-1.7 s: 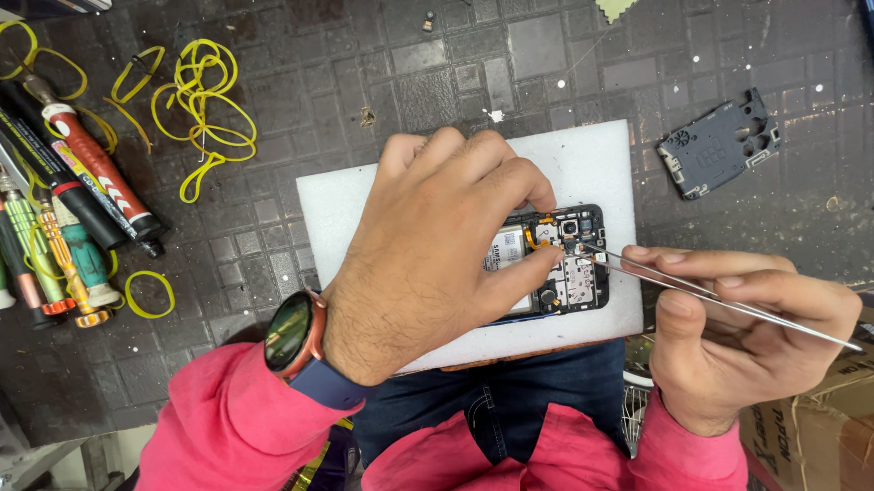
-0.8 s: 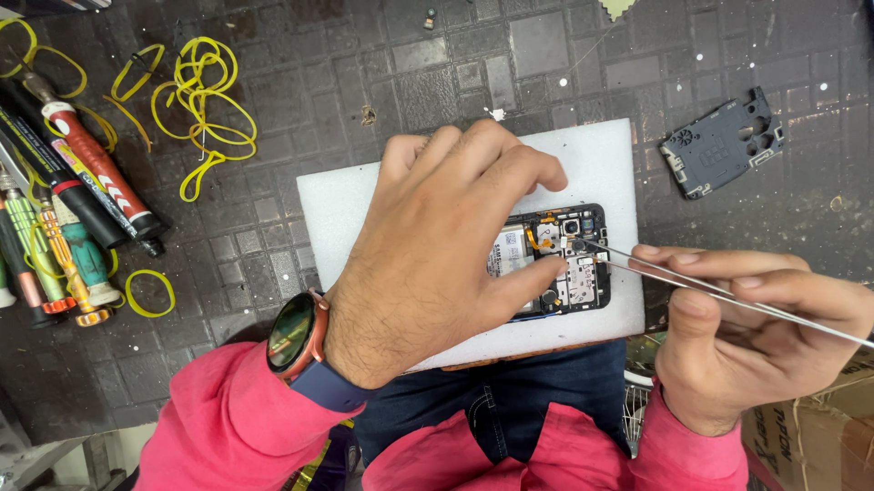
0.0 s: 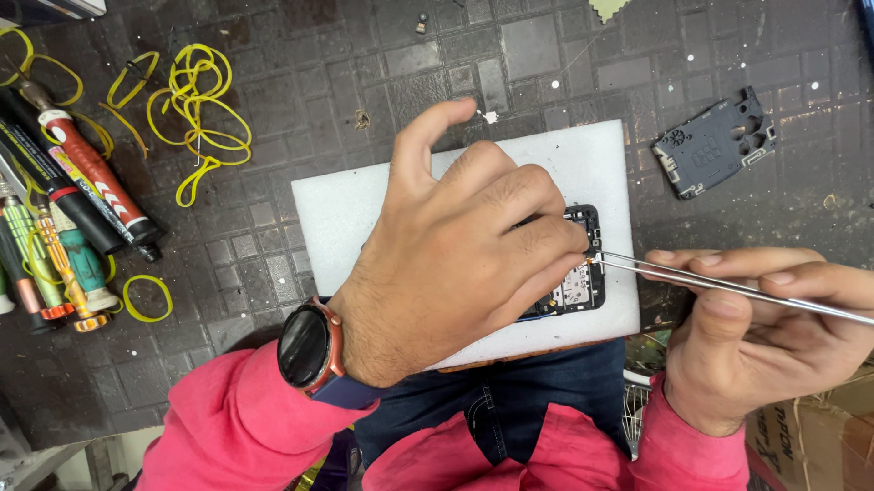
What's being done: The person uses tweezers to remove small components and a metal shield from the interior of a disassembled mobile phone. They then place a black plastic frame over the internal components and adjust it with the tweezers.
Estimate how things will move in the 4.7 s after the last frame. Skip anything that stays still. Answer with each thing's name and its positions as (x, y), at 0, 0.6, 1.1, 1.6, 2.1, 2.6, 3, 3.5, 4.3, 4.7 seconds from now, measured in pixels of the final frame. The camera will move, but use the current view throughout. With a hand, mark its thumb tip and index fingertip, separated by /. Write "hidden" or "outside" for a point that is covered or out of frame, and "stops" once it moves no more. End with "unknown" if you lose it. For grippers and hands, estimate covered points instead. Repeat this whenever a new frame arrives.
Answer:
metal tweezers: (737, 289) (784, 198) (828, 112) (740, 155) (848, 94) (714, 115) (727, 141) stops
black plastic phone frame with copper foil: (713, 143) (713, 143) (700, 179) (636, 237) (607, 221) (603, 211) (612, 224) (608, 259) (580, 210) (574, 214)
small camera module with silver connector: (593, 255) hidden hidden hidden hidden (571, 186) (591, 206) (610, 244) (680, 249) (661, 231)
left hand: (576, 263)/(566, 247) (566, 224)/(557, 213) (559, 223)/(555, 208) (576, 282)/(557, 280) (564, 240)/(560, 212) (550, 212)/(547, 184) (563, 234)/(568, 203) (586, 261)/(589, 238) (562, 217)/(571, 162) (566, 221)/(556, 198)
right hand: (743, 288)/(785, 286) (688, 213)/(813, 149) (696, 242)/(734, 107) (663, 301)/(648, 146) (701, 149)/(748, 112) (717, 153)/(738, 135) (653, 231)/(720, 164) (588, 245)/(627, 221) (660, 220)/(707, 221) (633, 227)/(680, 199)

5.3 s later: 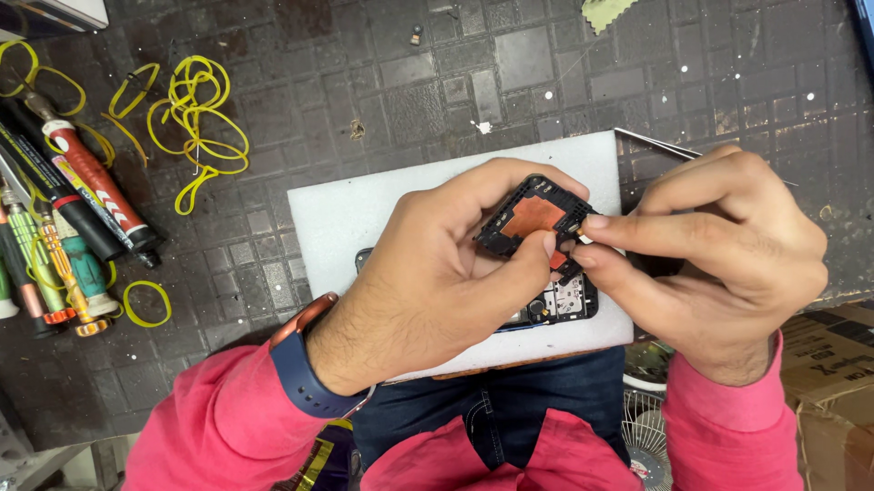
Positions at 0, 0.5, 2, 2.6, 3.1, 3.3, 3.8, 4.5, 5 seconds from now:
black plastic phone frame with copper foil: (538, 229) (546, 241) (560, 254) (545, 247) (547, 248) (554, 245) (513, 201) (491, 309) (497, 227)
small camera module with silver connector: (582, 237) (580, 253) (584, 263) hidden hidden hidden hidden hidden hidden
left hand: (552, 246)/(572, 194) (564, 257)/(578, 224) (564, 266)/(601, 237) (561, 261)/(596, 228) (555, 268)/(581, 193) (551, 258)/(574, 192) (510, 190)/(507, 133) (494, 306)/(491, 274) (491, 208)/(487, 167)
right hand: (574, 242)/(608, 219) (571, 259)/(621, 215) (592, 250)/(626, 223) (584, 246)/(602, 229) (577, 258)/(601, 248) (628, 267)/(654, 257) outside (712, 245)/(737, 230) (804, 163)/(837, 150)

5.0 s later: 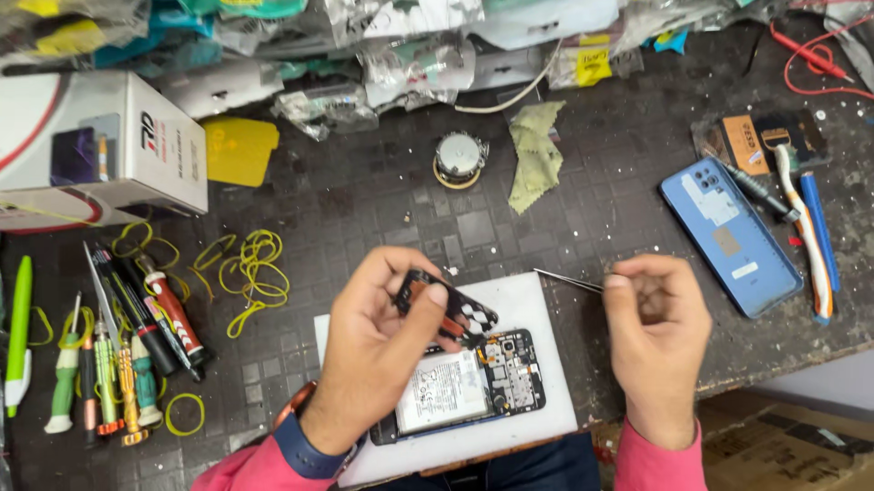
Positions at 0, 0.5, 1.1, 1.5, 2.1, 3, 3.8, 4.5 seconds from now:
metal tweezers: (587, 285) (587, 285) (587, 285) (587, 285) (606, 286) (615, 373) (602, 370) (606, 363)
right hand: (616, 276)/(627, 269) (665, 273)/(682, 280) (605, 320)/(618, 316) (613, 312)/(623, 299) (637, 297)/(640, 298) (568, 362)/(571, 348) (561, 361)/(560, 347) (565, 357)/(563, 348)

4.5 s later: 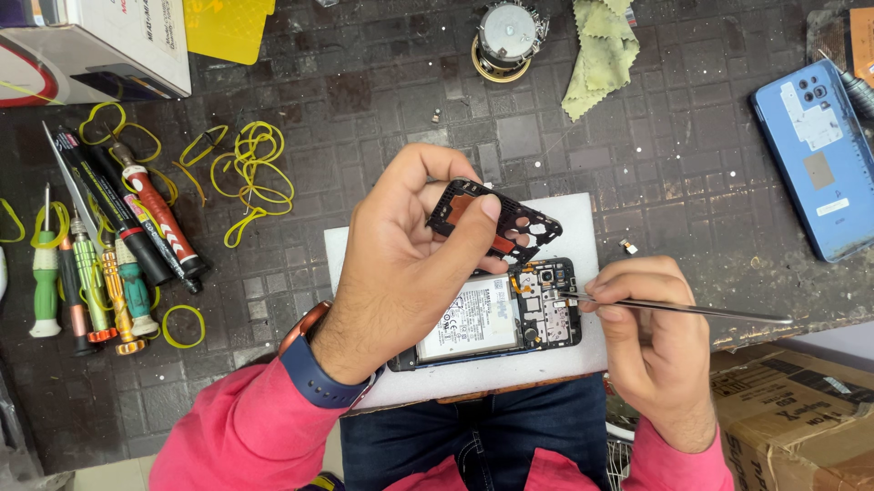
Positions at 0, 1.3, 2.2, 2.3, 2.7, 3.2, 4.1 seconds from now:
metal tweezers: (679, 308) (727, 282) (730, 283) (733, 282) (708, 316) (722, 290) (709, 330)
black plastic phone frame with copper foil: (494, 222) (510, 246) (516, 260) (517, 258) (519, 300) (512, 274) (516, 280)
tiny dark phone component: (565, 295) (597, 291) (602, 292) (604, 291) (601, 326) (604, 301) (553, 288)
left hand: (489, 208)/(479, 182) (504, 244)/(501, 213) (525, 278)/(543, 231) (526, 281)/(544, 233) (533, 320)/(548, 278) (522, 297)/(545, 250) (529, 311)/(549, 257)
right hand: (609, 298)/(607, 288) (659, 284)/(664, 282) (667, 285)/(669, 280) (668, 285)/(671, 280) (660, 311)/(657, 304) (664, 291)/(668, 282) (625, 303)/(643, 289)

